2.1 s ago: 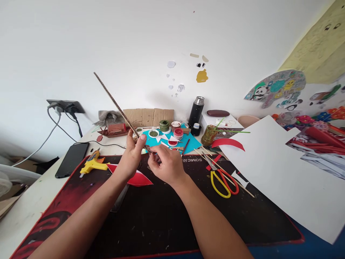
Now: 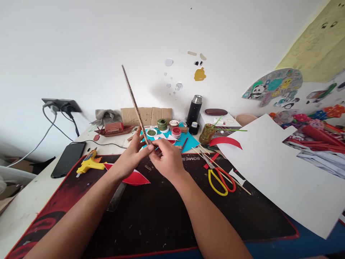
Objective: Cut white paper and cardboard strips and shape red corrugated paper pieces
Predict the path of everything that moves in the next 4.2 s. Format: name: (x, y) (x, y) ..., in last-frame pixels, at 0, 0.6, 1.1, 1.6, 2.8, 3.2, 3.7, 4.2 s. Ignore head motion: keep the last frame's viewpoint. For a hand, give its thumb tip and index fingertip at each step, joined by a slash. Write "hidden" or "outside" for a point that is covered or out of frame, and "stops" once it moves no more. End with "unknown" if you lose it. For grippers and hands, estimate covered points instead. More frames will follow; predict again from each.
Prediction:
brown cardboard strip: (136, 108) (136, 101) (138, 97) (165, 109) (146, 108) (142, 105) (152, 113) (138, 131)
left hand: (153, 142)/(146, 121) (150, 143)/(148, 121) (146, 145)/(148, 124) (147, 143)/(152, 134) (151, 146)/(153, 145) (145, 146)/(147, 149) (139, 139)/(138, 147) (134, 134)/(127, 130)
right hand: (151, 148)/(149, 146) (151, 147)/(148, 148) (149, 149)/(145, 147) (152, 148)/(149, 150) (150, 147)/(150, 150) (150, 147)/(150, 150) (144, 148)/(147, 141) (155, 142)/(152, 134)

